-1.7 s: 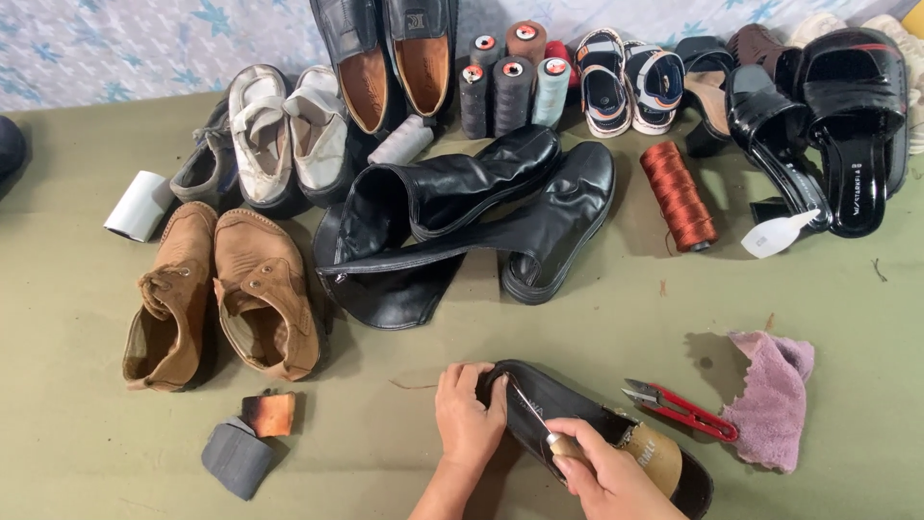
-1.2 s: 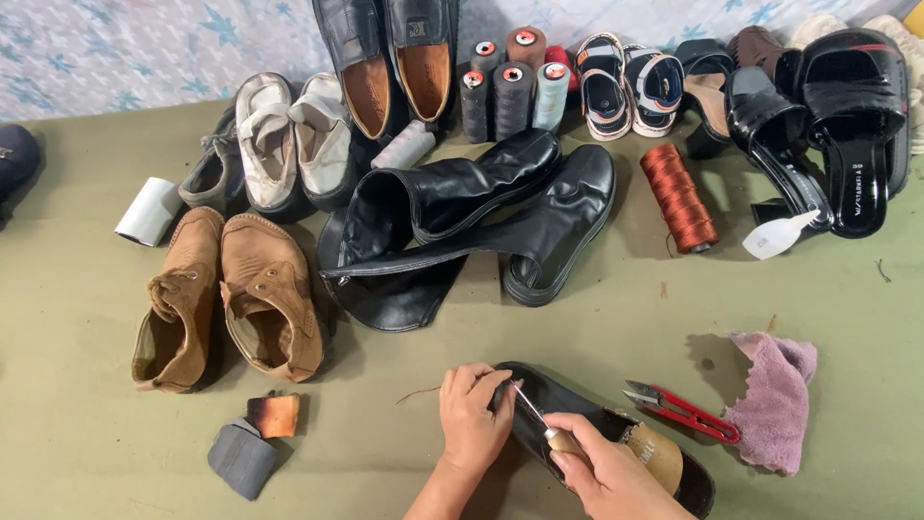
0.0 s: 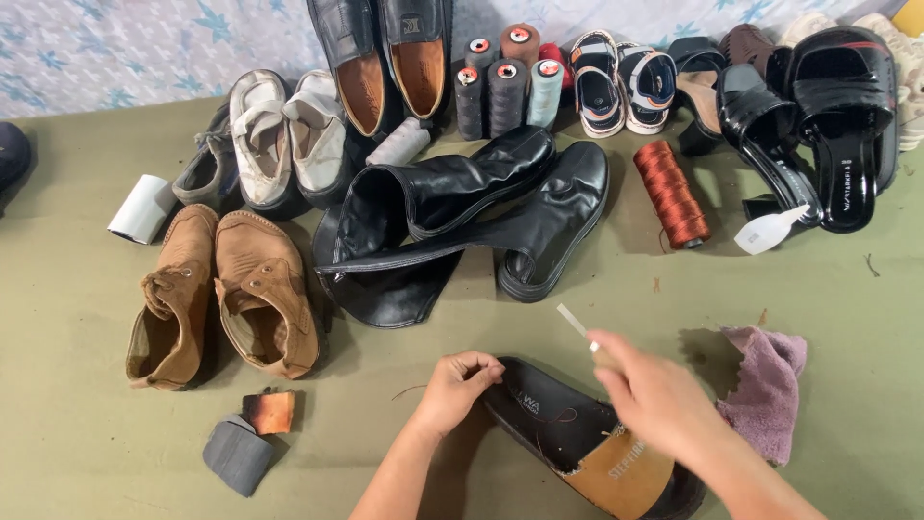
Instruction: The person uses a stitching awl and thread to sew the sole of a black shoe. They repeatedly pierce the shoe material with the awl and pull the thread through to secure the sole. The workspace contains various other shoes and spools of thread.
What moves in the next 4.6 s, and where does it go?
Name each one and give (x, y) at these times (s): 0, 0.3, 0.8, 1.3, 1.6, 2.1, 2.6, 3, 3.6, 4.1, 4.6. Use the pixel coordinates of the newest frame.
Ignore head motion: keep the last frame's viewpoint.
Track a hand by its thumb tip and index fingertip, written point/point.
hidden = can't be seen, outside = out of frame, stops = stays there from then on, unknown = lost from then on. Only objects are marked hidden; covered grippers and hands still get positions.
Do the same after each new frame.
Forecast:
black slide sandal with tan strap: (589, 441) (581, 429) (567, 434) (553, 439) (544, 442) (576, 438) (576, 438) (576, 438) (576, 438) (576, 438) (571, 456)
brown thread strand: (414, 387) (412, 386) (414, 390) (416, 394) (417, 397) (514, 365) (517, 378) (476, 353) (475, 351) (508, 361) (485, 340)
left hand: (499, 368)/(501, 377) (498, 370)/(500, 372) (498, 370)/(497, 373) (496, 371)/(501, 366) (494, 379)/(507, 373) (499, 370)/(510, 366) (513, 380)/(515, 381) (463, 346)/(461, 357) (458, 347)/(464, 348) (503, 349)/(497, 367) (487, 336)/(489, 347)

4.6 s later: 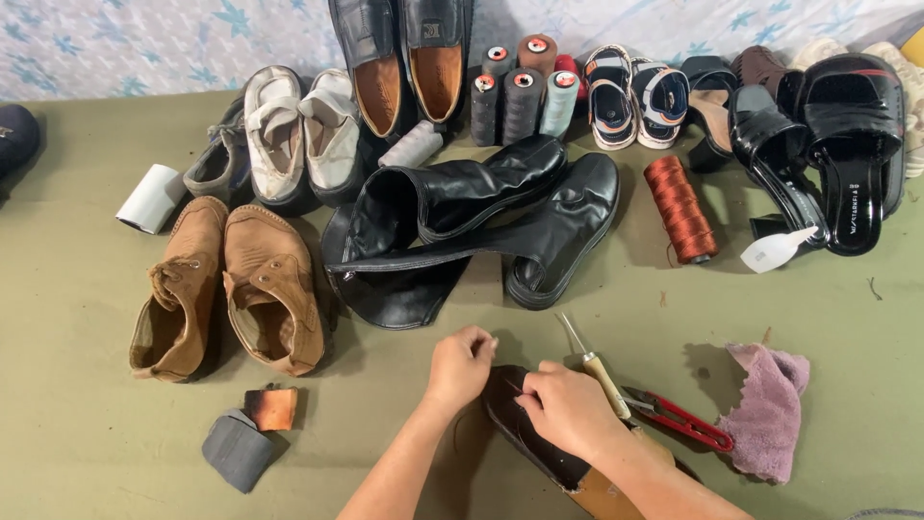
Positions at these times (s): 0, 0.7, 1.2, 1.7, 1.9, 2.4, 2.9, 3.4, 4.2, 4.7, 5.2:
black slide sandal with tan strap: (570, 465) (567, 465) (568, 467) (570, 469) (570, 472) (610, 441) (617, 437) (586, 475) (592, 444) (589, 451) (563, 412)
wooden-handled stitching awl: (595, 367) (595, 367) (595, 367) (595, 367) (595, 367) (595, 367) (595, 367) (595, 367) (595, 367) (602, 366) (631, 345)
brown thread strand: (488, 347) (482, 334) (487, 331) (485, 324) (485, 323) (486, 321) (487, 322) (485, 316) (459, 363) (442, 368) (442, 368)
left hand: (491, 342)/(492, 353) (498, 358)/(465, 386) (499, 351)/(499, 365) (496, 340)/(496, 355) (496, 342)/(496, 356) (497, 334)/(498, 348) (494, 336)/(494, 350) (489, 333)/(492, 345) (424, 381)/(426, 375) (507, 390)/(494, 395) (479, 397)/(461, 379)
right hand: (520, 398)/(541, 411) (519, 398)/(536, 409) (522, 399)/(538, 410) (520, 401)/(536, 410) (512, 409)/(530, 415) (509, 427)/(525, 434) (510, 419)/(525, 428) (517, 417)/(530, 427) (617, 375)/(615, 385) (599, 379)/(616, 390) (655, 370)/(645, 385)

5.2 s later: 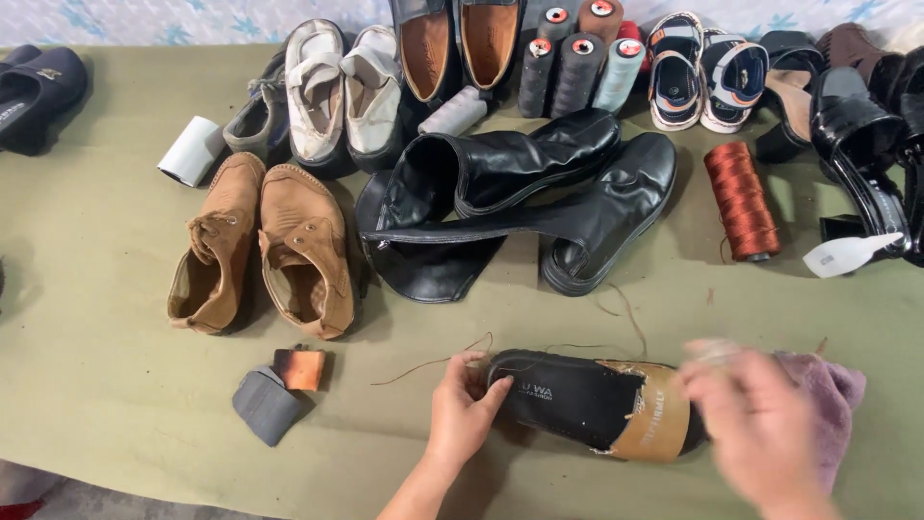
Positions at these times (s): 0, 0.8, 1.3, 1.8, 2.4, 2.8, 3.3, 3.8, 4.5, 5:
black slide sandal with tan strap: (592, 404) (606, 398) (607, 397) (607, 394) (604, 392) (605, 391) (606, 390) (607, 391) (603, 403) (604, 403)
wooden-handled stitching awl: (707, 354) (552, 416) (551, 414) (547, 415) (546, 409) (533, 408) (526, 403) (517, 390) (535, 425) (534, 429)
left hand: (505, 381)/(488, 360) (501, 383)/(496, 375) (500, 377)/(502, 364) (498, 377)/(501, 365) (496, 378)/(499, 369) (496, 376)/(498, 370) (494, 375)/(498, 372) (494, 377)/(492, 388) (486, 372)/(502, 379) (483, 371)/(486, 382)
right hand: (704, 375)/(690, 389) (558, 434)/(547, 394) (557, 433)/(546, 394) (557, 430)/(545, 393) (553, 423)/(545, 391) (538, 431)/(532, 396) (532, 431)/(528, 393) (526, 416)/(521, 390) (543, 441)/(528, 411) (539, 443)/(526, 416)

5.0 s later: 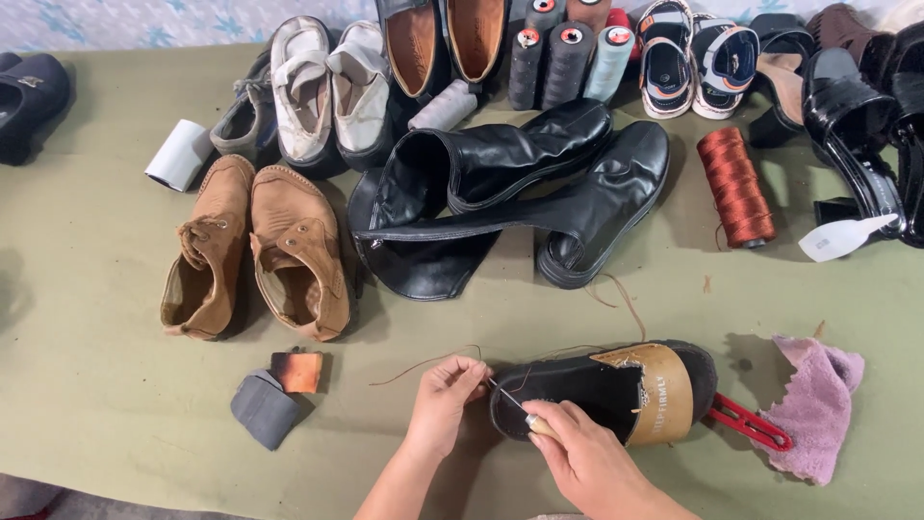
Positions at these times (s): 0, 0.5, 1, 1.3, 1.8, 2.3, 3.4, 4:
black slide sandal with tan strap: (603, 393) (603, 394) (604, 393) (608, 395) (623, 398) stops
wooden-handled stitching awl: (534, 422) (537, 425) (537, 419) (542, 414) (542, 408) (545, 404) (559, 420) (553, 411)
left hand: (482, 366)/(484, 377) (488, 358)/(487, 370) (471, 389)/(469, 355) (513, 402)/(498, 353) (510, 379)/(510, 366) (515, 372)/(511, 353) stops
right hand: (539, 435)/(525, 409) (543, 436)/(527, 411) (542, 431)/(529, 405) (544, 428)/(532, 401) (540, 425)/(535, 405) (543, 419)/(537, 399) (559, 430)/(549, 412) (567, 446)/(558, 415)

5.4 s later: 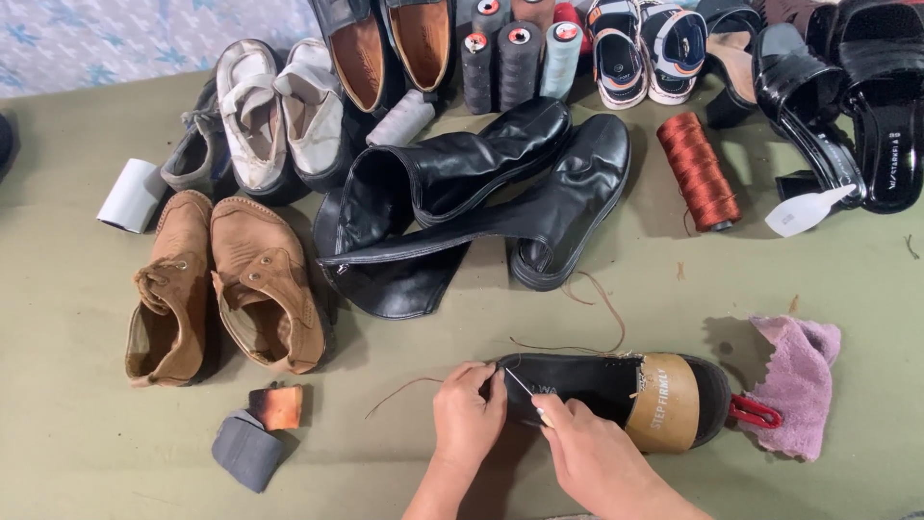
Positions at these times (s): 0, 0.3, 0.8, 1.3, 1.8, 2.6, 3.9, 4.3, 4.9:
black slide sandal with tan strap: (609, 397) (610, 398) (611, 397) (608, 395) (594, 410) (594, 408) (600, 405) (577, 364) (587, 354)
wooden-handled stitching awl: (543, 413) (568, 450) (557, 422) (555, 421) (569, 373) (569, 374) (645, 414) (610, 332) (571, 456)
red thread snips: (751, 412) (751, 412) (751, 412) (751, 412) (751, 412) (751, 412) (751, 412) (657, 254) (644, 248)
left hand: (495, 374)/(497, 377) (494, 374)/(497, 373) (495, 386)/(497, 370) (494, 387)/(495, 370) (494, 390)/(499, 376) (495, 390)/(500, 376) (486, 404)/(492, 379) (511, 444)/(494, 399) (495, 385)/(493, 402)
right hand: (550, 432)/(541, 407) (571, 468)/(563, 443) (568, 440)/(550, 411) (562, 439)/(546, 404) (587, 379)/(563, 371) (586, 379)/(564, 373) (607, 443)/(644, 365) (594, 347)/(596, 303) (561, 447)/(554, 428)

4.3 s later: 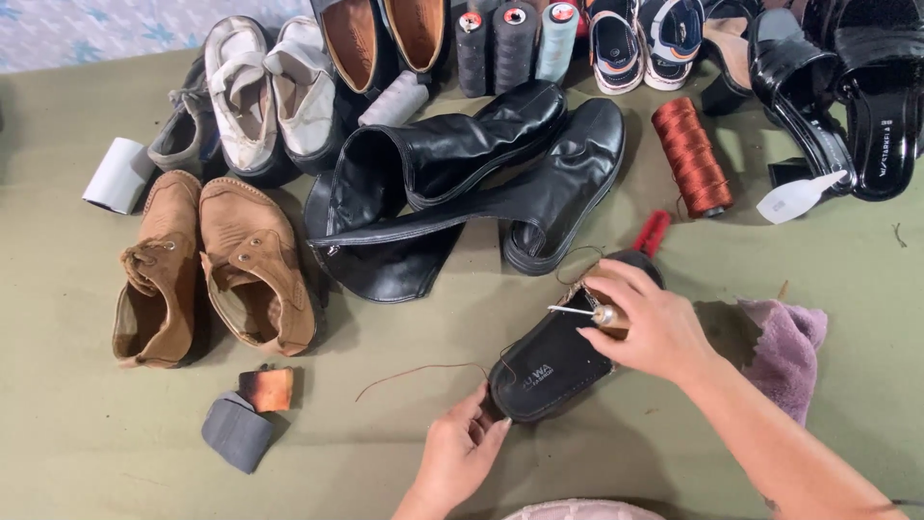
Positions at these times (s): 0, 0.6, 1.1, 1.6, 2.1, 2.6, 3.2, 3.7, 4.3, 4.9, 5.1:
black slide sandal with tan strap: (570, 347) (580, 337) (579, 340) (591, 343) stops
wooden-handled stitching awl: (603, 313) (563, 435) (681, 408) (562, 373) (568, 380) (594, 420) (664, 400) (586, 429) (589, 429) (579, 437) (577, 438)
brown thread strand: (433, 367) (423, 375) (466, 349) (471, 360) (422, 362) (449, 348) stops
left hand: (504, 425)/(488, 381) (489, 367)/(487, 384) (474, 363)/(479, 379) (497, 384)/(494, 399) (424, 377)/(430, 387) (536, 442)/(509, 430) (491, 396)/(494, 370) (519, 430)/(509, 401) (524, 435)/(511, 405) stops
right hand: (587, 329)/(590, 285) (553, 427)/(547, 409) (641, 392)/(645, 391) (545, 384)/(551, 371) (549, 395)/(553, 374) (592, 441)/(582, 404) (626, 408)/(637, 376) (594, 441)/(583, 415) (596, 438)/(583, 416) (588, 447)/(565, 420) (585, 451)/(563, 424)

